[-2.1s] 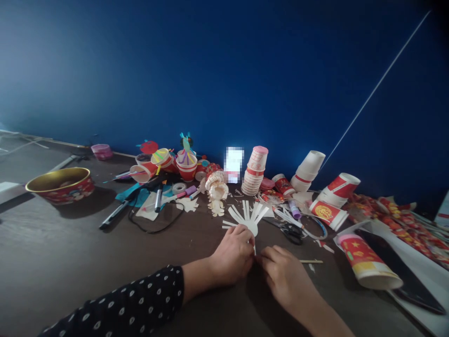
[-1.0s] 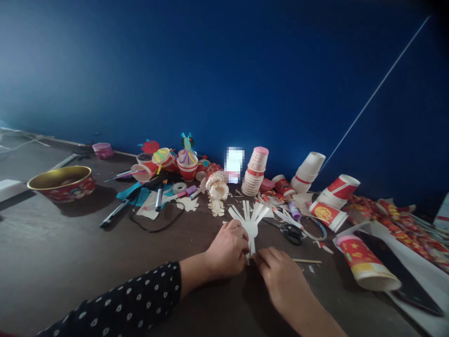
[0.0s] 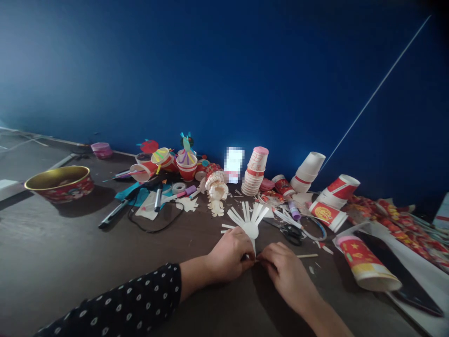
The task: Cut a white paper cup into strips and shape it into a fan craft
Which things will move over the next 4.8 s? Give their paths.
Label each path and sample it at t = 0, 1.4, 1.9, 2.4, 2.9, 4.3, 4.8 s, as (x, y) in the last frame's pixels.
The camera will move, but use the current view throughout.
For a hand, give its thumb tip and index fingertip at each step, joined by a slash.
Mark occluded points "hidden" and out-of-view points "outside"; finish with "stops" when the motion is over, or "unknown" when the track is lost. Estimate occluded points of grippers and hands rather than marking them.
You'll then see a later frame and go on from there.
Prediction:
thin wooden stick: (284, 257) (289, 271) (290, 271) (289, 271) (288, 269) stops
left hand: (255, 262)/(253, 263) (252, 266)/(249, 267) (251, 268)/(250, 270) (249, 263)/(249, 267) stops
right hand: (265, 257)/(258, 265) (263, 265)/(259, 273) (262, 268)/(259, 277) (262, 267)/(259, 277) (262, 264)/(259, 276) (264, 267)/(257, 275) (264, 265)/(257, 271)

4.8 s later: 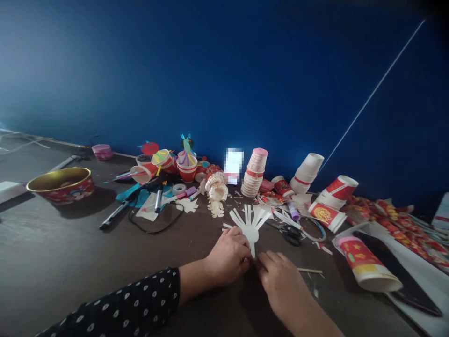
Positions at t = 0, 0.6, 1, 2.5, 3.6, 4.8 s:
left hand: (248, 262)/(248, 266) (251, 259)/(246, 265) (248, 263)/(245, 263) (250, 256)/(245, 262) stops
right hand: (263, 266)/(257, 272) (269, 269)/(256, 267) (265, 269)/(256, 270) (265, 271)/(254, 266) (265, 264)/(255, 265) (254, 285)/(262, 254)

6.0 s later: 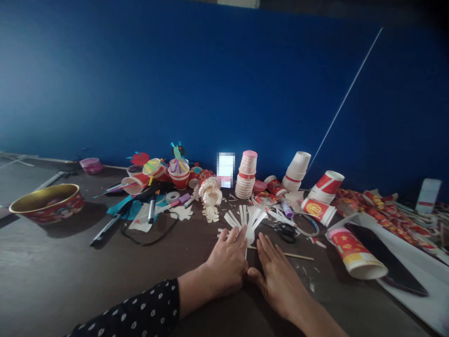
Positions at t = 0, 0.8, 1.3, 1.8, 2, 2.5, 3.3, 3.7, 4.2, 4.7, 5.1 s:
left hand: (248, 262)/(248, 240) (252, 250)/(247, 253) (252, 247)/(248, 250) stops
right hand: (246, 269)/(256, 241) (248, 265)/(254, 240) (248, 267)/(255, 239) (248, 267)/(254, 239) (248, 267)/(254, 239) (247, 266)/(251, 240) (250, 265)/(253, 240) (249, 266)/(254, 240) (252, 265)/(256, 239) (253, 268)/(256, 241) (255, 268)/(256, 242)

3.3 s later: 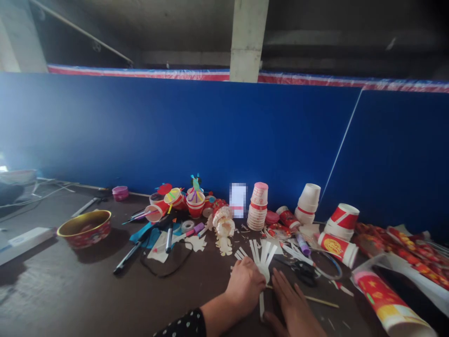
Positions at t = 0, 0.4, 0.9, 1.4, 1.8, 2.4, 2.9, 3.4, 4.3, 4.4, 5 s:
thin wooden stick: (300, 295) (300, 296) (300, 295) (299, 295) (300, 295) (300, 294) (299, 293) (299, 293) (311, 296) (307, 296) (304, 301)
left hand: (266, 286)/(262, 290) (265, 284)/(262, 290) (265, 282)/(261, 291) (267, 286)/(263, 292) (266, 285)/(262, 292) (266, 285)/(262, 292) (266, 284)/(262, 290) (266, 284)/(263, 290) (266, 289)/(264, 289) (266, 290)/(264, 285) (268, 325)/(266, 304)
right hand: (267, 311)/(268, 279) (267, 311)/(270, 279) (269, 311)/(272, 278) (271, 315)/(272, 281) (273, 315)/(272, 281) (276, 304)/(273, 277) (276, 286)/(270, 289) (276, 284)/(270, 290) (288, 284)/(287, 291) (286, 285)/(286, 291) (282, 296)/(280, 304)

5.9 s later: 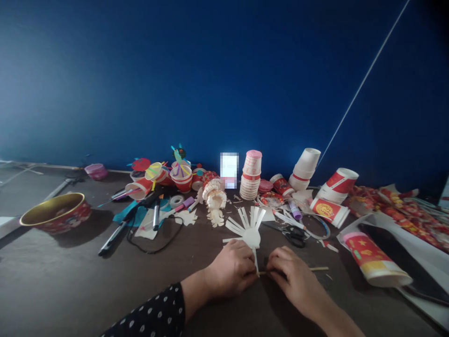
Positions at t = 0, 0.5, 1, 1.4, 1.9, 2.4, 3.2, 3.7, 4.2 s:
left hand: (258, 274)/(251, 277) (255, 269)/(251, 275) (255, 273)/(254, 277) (255, 273)/(249, 276) (250, 268)/(250, 275) (252, 270)/(252, 274) (253, 267)/(248, 274) (251, 268)/(250, 272) (250, 267)/(250, 271)
right hand: (271, 269)/(268, 277) (264, 268)/(261, 278) (266, 268)/(261, 274) (264, 267)/(262, 274) (265, 272)/(260, 279) (266, 271)/(260, 279) (268, 278)/(259, 285) (266, 277)/(258, 280) (266, 275)/(259, 280)

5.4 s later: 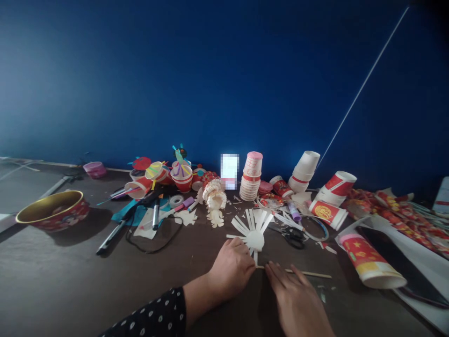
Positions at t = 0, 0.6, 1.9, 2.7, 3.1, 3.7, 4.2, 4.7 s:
left hand: (255, 266)/(250, 272) (243, 266)/(249, 271) (256, 260)/(251, 265) (251, 261)/(255, 262) (253, 258)/(255, 259) stops
right hand: (281, 284)/(263, 269) (278, 283)/(263, 266) (277, 279)/(263, 261) (273, 277)/(264, 261) (272, 277)/(265, 261) (277, 278)/(264, 260) (273, 275)/(263, 263) (269, 273)/(263, 261)

